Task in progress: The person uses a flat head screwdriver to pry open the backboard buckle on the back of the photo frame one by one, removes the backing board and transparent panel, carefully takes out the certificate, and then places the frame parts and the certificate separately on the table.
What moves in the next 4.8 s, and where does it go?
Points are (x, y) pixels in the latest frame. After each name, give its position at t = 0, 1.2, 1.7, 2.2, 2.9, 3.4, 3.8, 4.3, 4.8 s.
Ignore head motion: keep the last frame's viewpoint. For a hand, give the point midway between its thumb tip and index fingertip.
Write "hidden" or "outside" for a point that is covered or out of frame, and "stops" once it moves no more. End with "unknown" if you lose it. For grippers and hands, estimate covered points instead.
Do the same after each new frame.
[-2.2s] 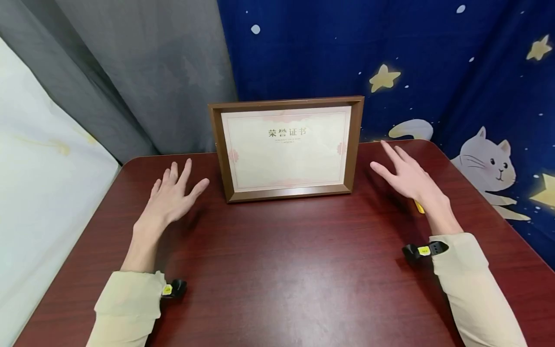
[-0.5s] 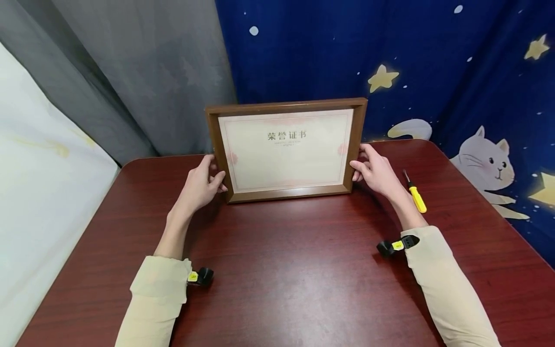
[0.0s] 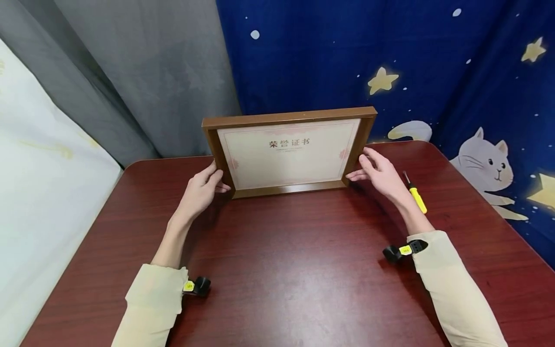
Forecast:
brown wooden photo frame: (290, 154) (293, 171) (296, 181) (297, 192) (298, 205) (300, 210) stops
left hand: (215, 163) (209, 173) (216, 197) (222, 191) (227, 208) (232, 221) (231, 220) (231, 214) (233, 206)
right hand: (353, 151) (359, 171) (365, 172) (357, 183) (351, 199) (353, 212) (354, 213) (350, 193) (341, 189)

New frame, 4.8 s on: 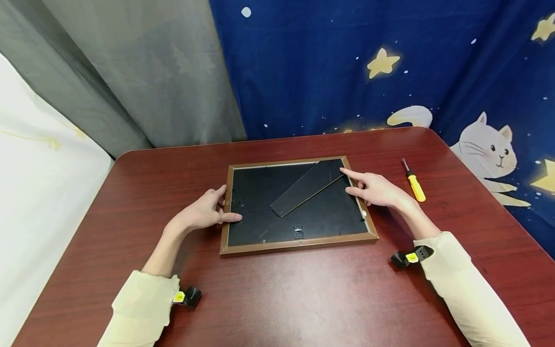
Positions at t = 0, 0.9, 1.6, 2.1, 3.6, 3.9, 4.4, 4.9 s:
yellow-handled screwdriver: (413, 180) (413, 180) (413, 180) (411, 179) (408, 181) (407, 180) (404, 179) (397, 176)
right hand: (339, 179) (346, 172) (392, 165) (409, 172) (407, 186) (407, 184) (403, 183) (394, 180)

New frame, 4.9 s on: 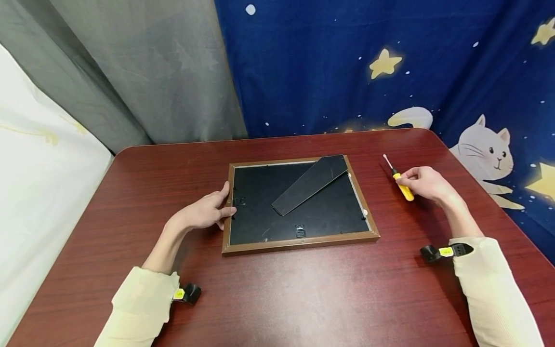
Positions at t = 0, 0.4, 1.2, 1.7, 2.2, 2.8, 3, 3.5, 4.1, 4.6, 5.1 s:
brown wooden photo frame: (297, 201) (297, 201) (309, 198) stops
yellow-handled screwdriver: (399, 178) (386, 170) (352, 163) (323, 169) (306, 169) (285, 177) (280, 178) (273, 180) (270, 179) (266, 173) (258, 170)
left hand: (227, 196) (227, 196) (238, 193) stops
right hand: (395, 182) (383, 173) (350, 168) (321, 172) (303, 172) (284, 174) (278, 177) (273, 179) (269, 179) (263, 173) (252, 169)

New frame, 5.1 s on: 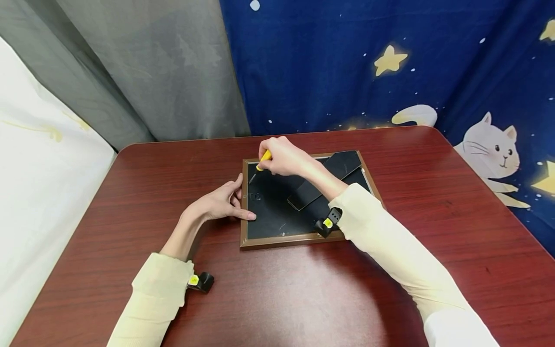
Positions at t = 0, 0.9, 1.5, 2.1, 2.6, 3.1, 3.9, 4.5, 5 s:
yellow-handled screwdriver: (261, 166) (267, 166) (256, 164) (249, 163) (269, 160) (282, 179) (275, 196) (269, 194) (250, 191)
right hand: (255, 165) (260, 163) (246, 160) (237, 159) (263, 156) (279, 174) (274, 193) (264, 190) (239, 188)

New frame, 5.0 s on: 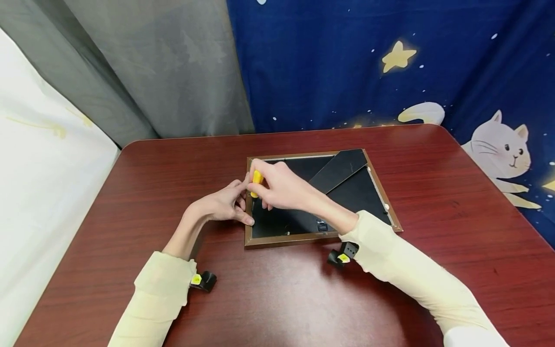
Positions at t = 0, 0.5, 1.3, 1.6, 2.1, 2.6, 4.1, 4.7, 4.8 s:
yellow-handled screwdriver: (255, 191) (250, 189) (284, 181) (296, 186) (293, 199) (290, 200) (286, 202) (286, 211) (286, 212)
right hand: (244, 187) (238, 187) (280, 172) (290, 173) (284, 186) (281, 188) (275, 193) (276, 209) (276, 212)

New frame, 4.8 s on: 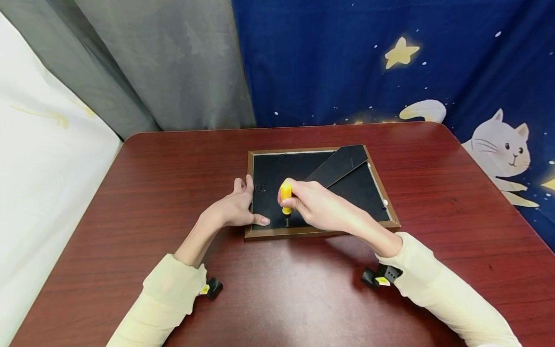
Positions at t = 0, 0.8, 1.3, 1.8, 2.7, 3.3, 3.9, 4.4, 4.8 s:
yellow-handled screwdriver: (286, 205) (287, 207) (293, 199) (295, 196) (305, 159) (294, 160) (287, 168) stops
right hand: (276, 205) (277, 208) (285, 193) (287, 186) (301, 157) (288, 163) (284, 173) stops

